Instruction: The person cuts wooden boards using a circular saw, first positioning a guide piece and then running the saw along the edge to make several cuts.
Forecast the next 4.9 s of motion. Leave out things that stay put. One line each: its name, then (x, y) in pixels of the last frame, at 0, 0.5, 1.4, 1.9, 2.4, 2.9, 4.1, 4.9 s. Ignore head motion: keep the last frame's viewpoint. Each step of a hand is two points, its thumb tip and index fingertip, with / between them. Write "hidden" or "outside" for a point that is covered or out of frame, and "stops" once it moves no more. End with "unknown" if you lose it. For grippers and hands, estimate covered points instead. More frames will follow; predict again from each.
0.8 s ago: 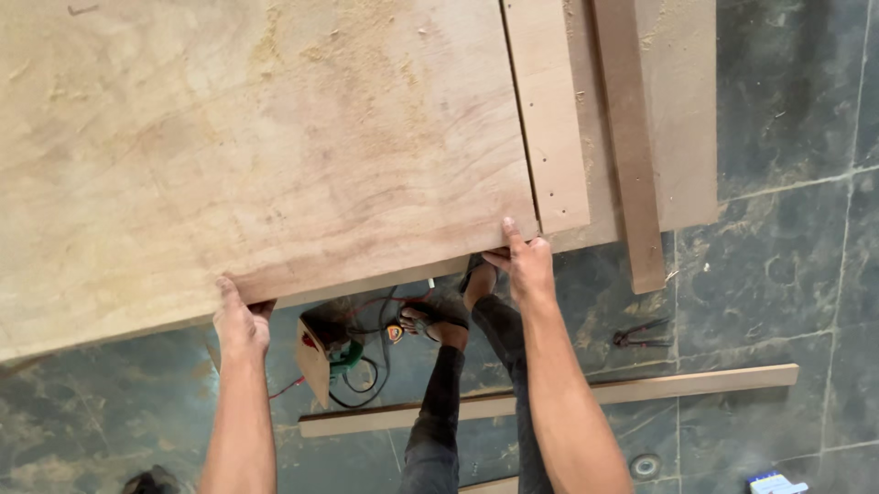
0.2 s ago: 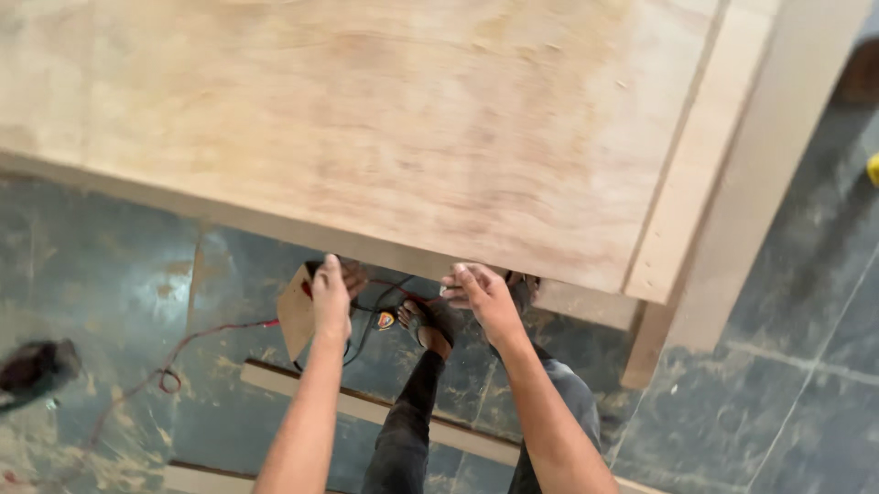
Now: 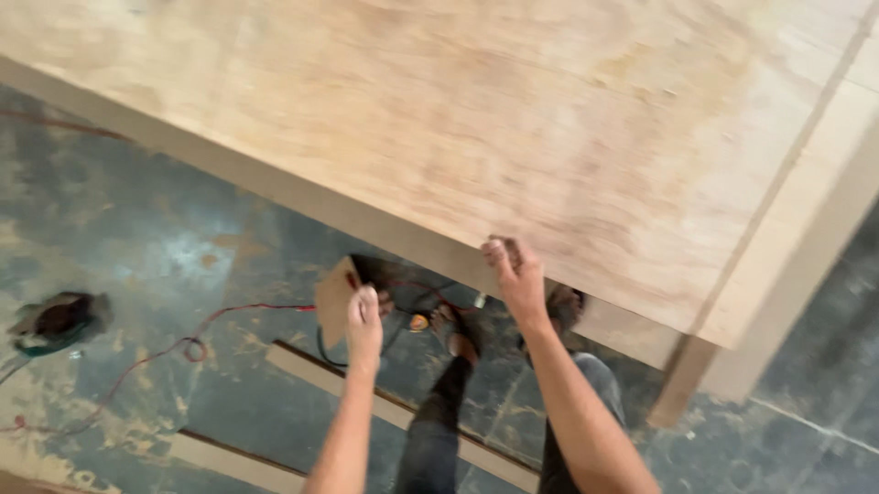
plywood sheet with sawdust patches: (481, 110) (481, 110) (481, 110) (552, 86) (532, 21) outside stops
plywood sheet with blue paint marks: (82, 48) (82, 48) (82, 48) outside (204, 15) (196, 103) (307, 23) (248, 28)
left hand: (367, 293)/(374, 289) (298, 222)/(307, 221) (287, 244)/(305, 257) (240, 230)/(240, 229) (252, 221)/(257, 218) (241, 208)/(232, 211) (73, 207)/(115, 197) (79, 147)/(94, 162)
right hand: (492, 240)/(488, 234) (414, 63)/(439, 25) (405, 81)/(428, 46) (364, 253)/(351, 274) (402, 226)/(408, 247) (369, 176)/(364, 202) (135, 20)/outside (174, 10)/outside

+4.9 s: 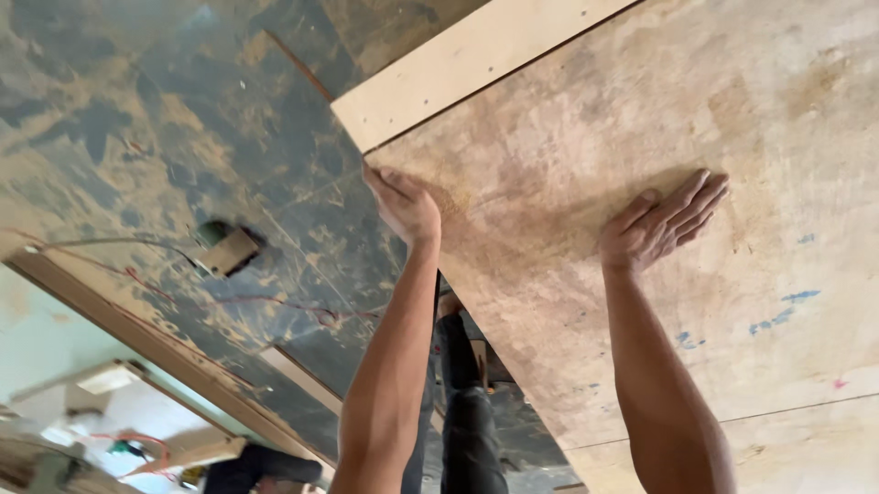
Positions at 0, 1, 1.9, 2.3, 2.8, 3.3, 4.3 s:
plywood sheet with blue paint marks: (673, 220) (754, 215) (765, 217) (767, 217) (687, 219) (694, 203) (764, 208)
left hand: (390, 169)/(369, 156) (375, 197)/(352, 191) (392, 204)/(372, 197) (394, 206)/(366, 202) (394, 176)/(373, 166) (394, 179)/(378, 171) (396, 173)/(399, 177)
right hand: (656, 191)/(710, 173) (647, 196)/(705, 173) (668, 203)/(720, 177) (670, 196)/(724, 172) (656, 194)/(708, 175) (654, 188)/(707, 167) (678, 182)/(738, 159)

